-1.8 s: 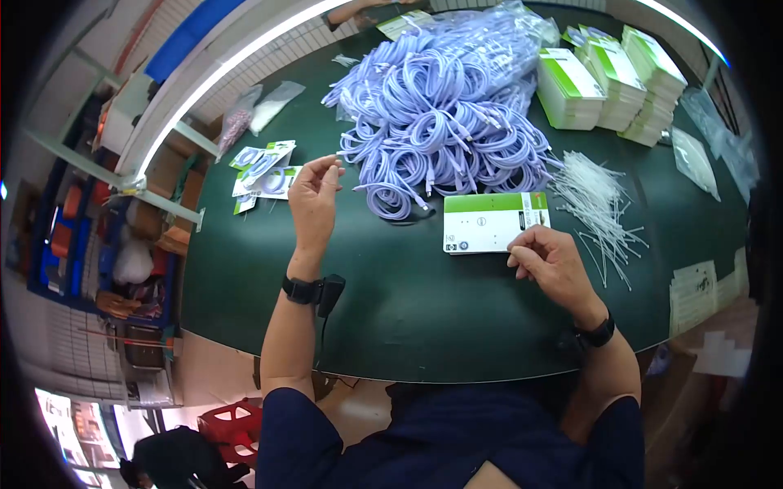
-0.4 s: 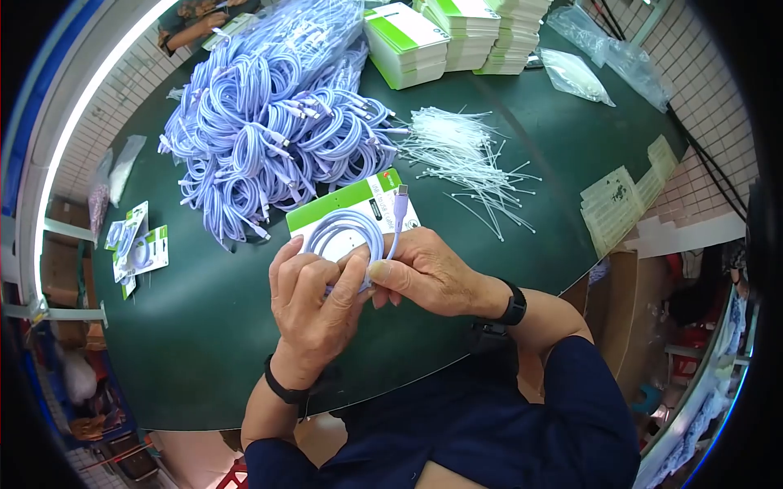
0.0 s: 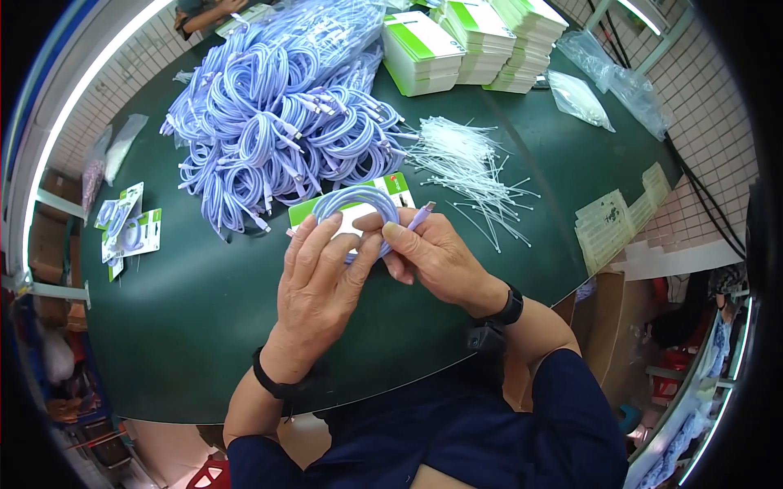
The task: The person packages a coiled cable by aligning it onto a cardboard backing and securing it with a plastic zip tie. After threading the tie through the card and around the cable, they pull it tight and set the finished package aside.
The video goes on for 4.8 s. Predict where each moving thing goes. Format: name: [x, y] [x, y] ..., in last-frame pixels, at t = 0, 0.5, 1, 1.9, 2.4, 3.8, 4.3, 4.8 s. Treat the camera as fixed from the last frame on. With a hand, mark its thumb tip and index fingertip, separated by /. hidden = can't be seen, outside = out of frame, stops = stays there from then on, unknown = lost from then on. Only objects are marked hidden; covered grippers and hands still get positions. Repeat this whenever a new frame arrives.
coiled lavender USB cable: [356, 222] [352, 227] [344, 243] [340, 254] [331, 259] [347, 272] [355, 271] [361, 274]
left hand: [357, 265]/[373, 237] [311, 241]/[339, 224] [284, 240]/[311, 238] [286, 235]/[314, 219] [299, 242]/[302, 212] [348, 258]/[340, 232] [353, 263]/[350, 234] [354, 267]/[348, 235]
right hand: [388, 224]/[363, 232] [402, 212]/[358, 211] [381, 223]/[348, 230] [372, 231]/[356, 258] [367, 244]/[352, 273] [375, 231]/[352, 256] [360, 252]/[353, 267] [363, 251]/[356, 257]

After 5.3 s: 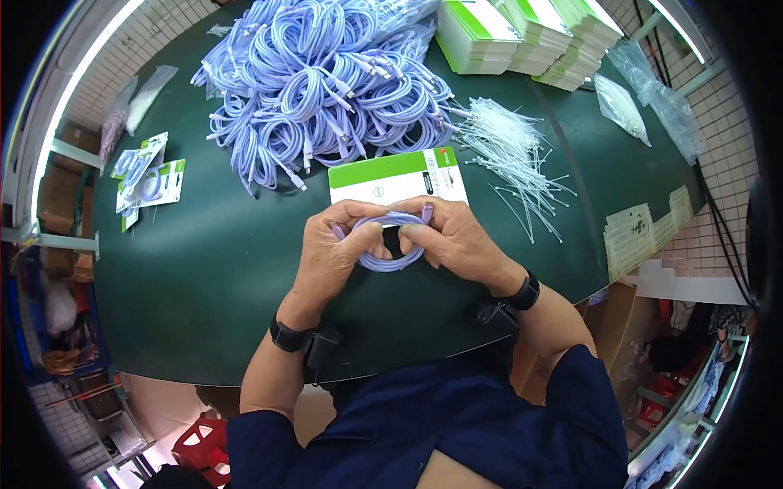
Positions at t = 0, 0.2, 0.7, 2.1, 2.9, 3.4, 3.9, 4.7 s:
coiled lavender USB cable: [389, 241] [393, 248] [388, 259] [383, 249] [387, 231] [393, 237] [397, 244] [393, 248]
left hand: [376, 218]/[386, 212] [364, 214]/[382, 215] [395, 238]/[388, 252] [379, 221]/[367, 217] [391, 228]/[379, 195] [397, 237]/[394, 198] [388, 233]/[401, 219] [379, 213]/[385, 223]
right hand: [404, 230]/[389, 224] [416, 220]/[399, 252] [383, 264]/[392, 274] [381, 256]/[383, 279] [408, 221]/[421, 256] [417, 214]/[424, 258] [414, 219]/[409, 260] [400, 229]/[399, 239]

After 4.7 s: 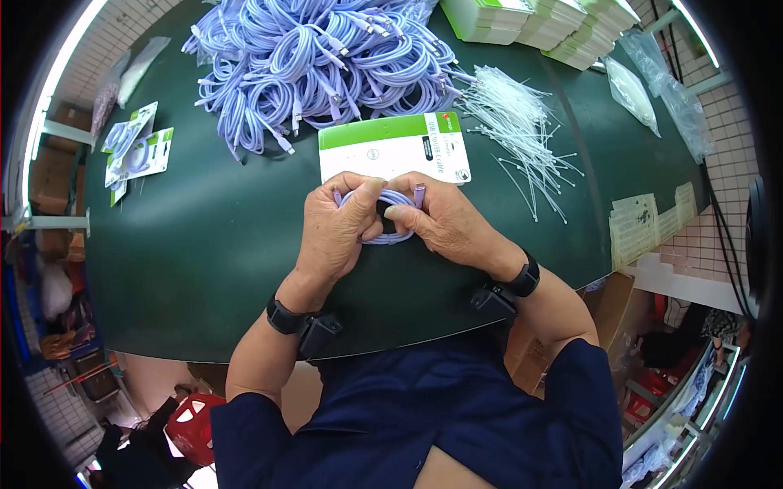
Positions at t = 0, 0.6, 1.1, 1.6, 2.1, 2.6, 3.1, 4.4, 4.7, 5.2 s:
coiled lavender USB cable: [385, 216] [385, 225] [380, 219] [388, 237] [382, 238] [381, 230] [399, 156] [412, 174] [409, 166] [407, 175]
left hand: [370, 178]/[378, 189] [366, 176]/[383, 196] [354, 171]/[376, 191] [403, 231]/[401, 197] [382, 247]/[384, 211] [377, 239]/[377, 194] [452, 228]/[455, 149] [420, 222]/[421, 207] [431, 213]/[434, 205] [415, 223]/[418, 212]
right hand: [393, 196]/[393, 208] [401, 237]/[393, 233] [395, 212]/[385, 215] [397, 235]/[406, 250] [395, 236]/[401, 247] [400, 227]/[403, 247] [436, 166]/[418, 189] [437, 183]/[441, 163] [432, 179]/[434, 158] [438, 198]/[428, 160]

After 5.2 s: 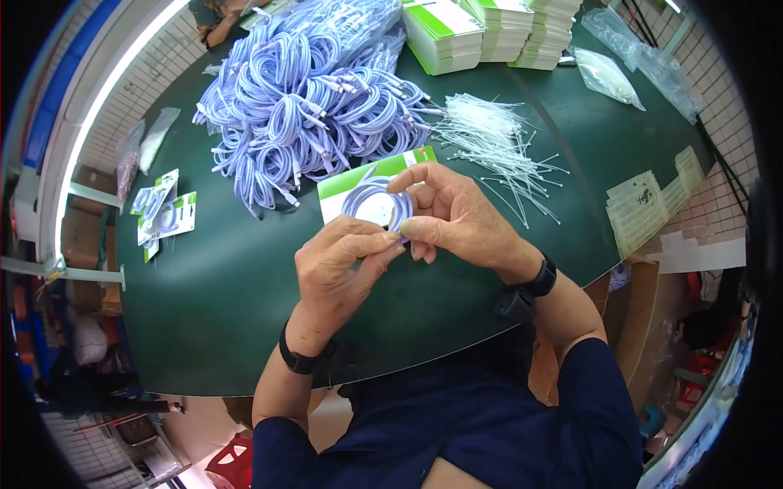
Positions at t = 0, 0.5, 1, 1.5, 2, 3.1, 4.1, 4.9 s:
coiled lavender USB cable: [377, 209] [388, 213] [400, 221] [378, 217] [425, 139] [453, 121] [357, 254] [360, 206]
green and white backing card: [379, 189] [379, 189] [379, 189] [379, 189] [383, 193] [392, 231] [348, 300] [368, 211]
left hand: [393, 247]/[389, 237] [409, 260]/[416, 253] [404, 268]/[417, 254] [383, 267]/[391, 256] [386, 227]/[374, 162] [358, 254]/[360, 241] [351, 313]/[371, 290] [362, 246]/[372, 224]
right hand: [402, 223]/[394, 194] [410, 254]/[402, 232] [428, 270]/[416, 241] [405, 263]/[399, 249] [434, 180]/[429, 164] [456, 173]/[459, 154] [379, 290]/[367, 284] [384, 249]/[376, 229]

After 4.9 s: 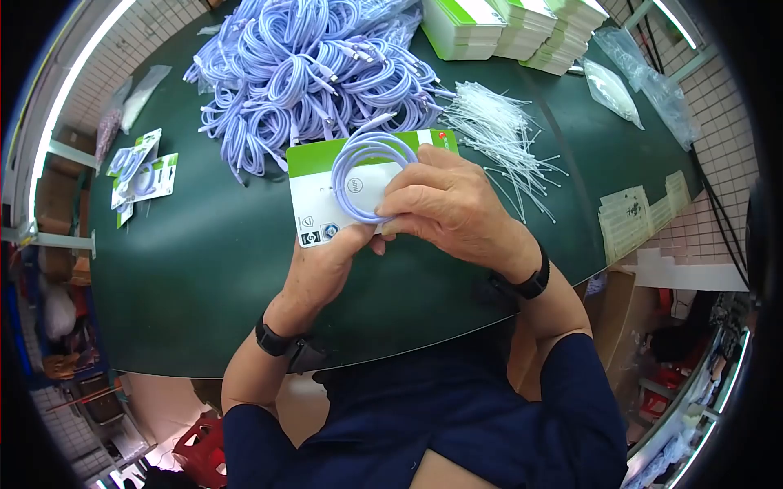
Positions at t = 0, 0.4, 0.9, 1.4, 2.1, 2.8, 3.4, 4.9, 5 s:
coiled lavender USB cable: [374, 177] [369, 183] [359, 190] [361, 196] [362, 197] [321, 182] [318, 186] [483, 312] [485, 319]
green and white backing card: [373, 186] [366, 194] [359, 196] [365, 208] [365, 204] [334, 190] [331, 189] [423, 303] [425, 312]
white plastic zip tie: hidden hidden hidden hidden hidden hidden [460, 207] [442, 188] [452, 205]
left hand: [368, 222]/[380, 199] [365, 230]/[382, 213] [352, 202]/[351, 187] [347, 198]/[357, 192] [347, 197]/[358, 194] [309, 187]/[310, 174] [306, 189]/[302, 179] [389, 302]/[408, 285] [393, 308]/[415, 294]
right hand: [394, 227]/[391, 204] [387, 229]/[380, 209] [375, 235]/[365, 217] [380, 241]/[366, 221] [379, 239]/[365, 222] [479, 168]/[484, 161] [475, 211]/[484, 208] [426, 204]/[421, 184] [422, 227]/[421, 207]

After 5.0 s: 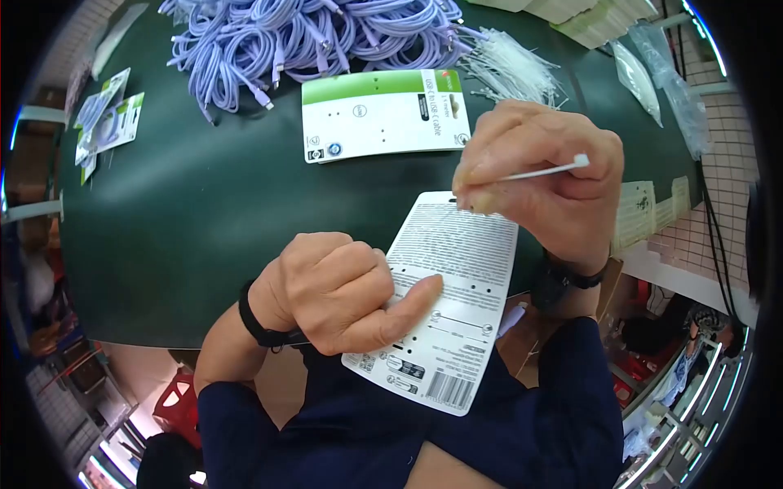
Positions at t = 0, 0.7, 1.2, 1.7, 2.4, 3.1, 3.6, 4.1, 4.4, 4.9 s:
coiled lavender USB cable: [511, 320] [515, 329] [514, 327] [397, 229] [383, 59] [384, 62] [404, 65] [405, 63] [400, 60] [399, 59]
green and white backing card: [436, 301] [438, 319] [438, 324] [377, 179] [387, 58] [382, 55] [393, 69] [396, 61] [392, 55] [394, 54]
white plastic zip tie: [514, 177] [451, 243] [435, 265] hidden hidden [380, 188] [430, 162] [419, 189] [413, 211] [416, 217]
left hand: [393, 290]/[429, 282] [399, 299]/[437, 294] [405, 294]/[433, 282] [363, 217]/[358, 175] [364, 57]/[340, 17] [358, 53]/[347, 23] [377, 76]/[358, 44] [389, 58]/[378, 14] [381, 57]/[367, 15] [383, 53]/[370, 7]
right hand: [462, 201]/[469, 173] [431, 257]/[434, 242] [433, 269]/[429, 263] [519, 108]/[551, 82] [411, 145]/[399, 128] [406, 156]/[393, 153] [403, 126]/[414, 111] [403, 145]/[414, 132] [395, 163]/[408, 151] [393, 170]/[407, 161]

